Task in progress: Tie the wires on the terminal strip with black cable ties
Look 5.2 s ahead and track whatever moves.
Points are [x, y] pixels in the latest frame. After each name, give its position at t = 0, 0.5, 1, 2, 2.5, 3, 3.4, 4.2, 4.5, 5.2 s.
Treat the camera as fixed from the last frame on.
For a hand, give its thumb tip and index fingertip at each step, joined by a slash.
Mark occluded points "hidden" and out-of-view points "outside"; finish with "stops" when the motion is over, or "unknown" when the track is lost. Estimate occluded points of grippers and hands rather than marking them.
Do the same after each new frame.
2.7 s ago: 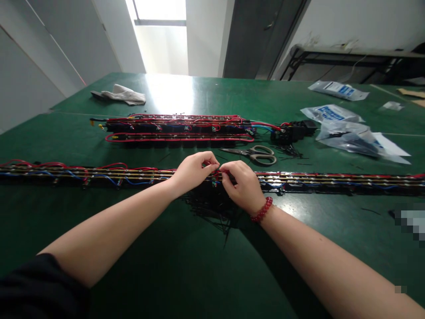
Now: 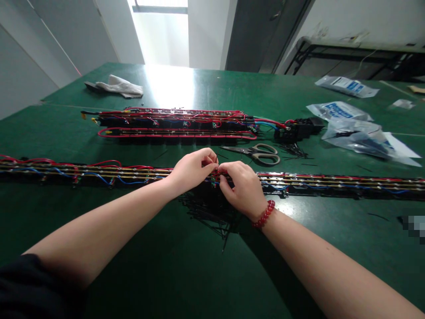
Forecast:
left hand: [214, 165]/[215, 165] [214, 165]/[215, 168] [214, 162]/[215, 167] [210, 171]/[214, 170] [199, 205]/[204, 206] [200, 193]/[203, 197] [213, 176]/[215, 175] [215, 165]/[213, 165] [215, 164]/[213, 166] [216, 165]/[214, 169]
right hand: [222, 175]/[218, 172] [222, 175]/[216, 172] [221, 175]/[216, 172] [225, 177]/[215, 170] [225, 177]/[214, 172] [224, 173]/[217, 174] [223, 178]/[216, 171] [216, 181]/[213, 181] [229, 171]/[226, 171] [231, 167]/[231, 166]

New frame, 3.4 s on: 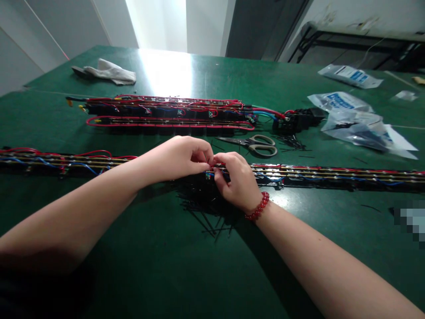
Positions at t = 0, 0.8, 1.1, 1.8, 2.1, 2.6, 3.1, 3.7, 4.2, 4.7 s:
left hand: [206, 167]/[208, 165] [209, 156]/[207, 156] [210, 154]/[208, 156] [211, 155]/[209, 159] [210, 157]/[209, 158] [206, 160]/[209, 160] [206, 175]/[214, 180] [210, 177]/[213, 180] [206, 174]/[212, 181] [212, 173]/[212, 176]
right hand: [217, 168]/[210, 161] [210, 171]/[206, 172] [223, 161]/[220, 161] [225, 157]/[226, 156] [219, 160]/[216, 162] [219, 159]/[217, 161] [216, 163]/[215, 165] stops

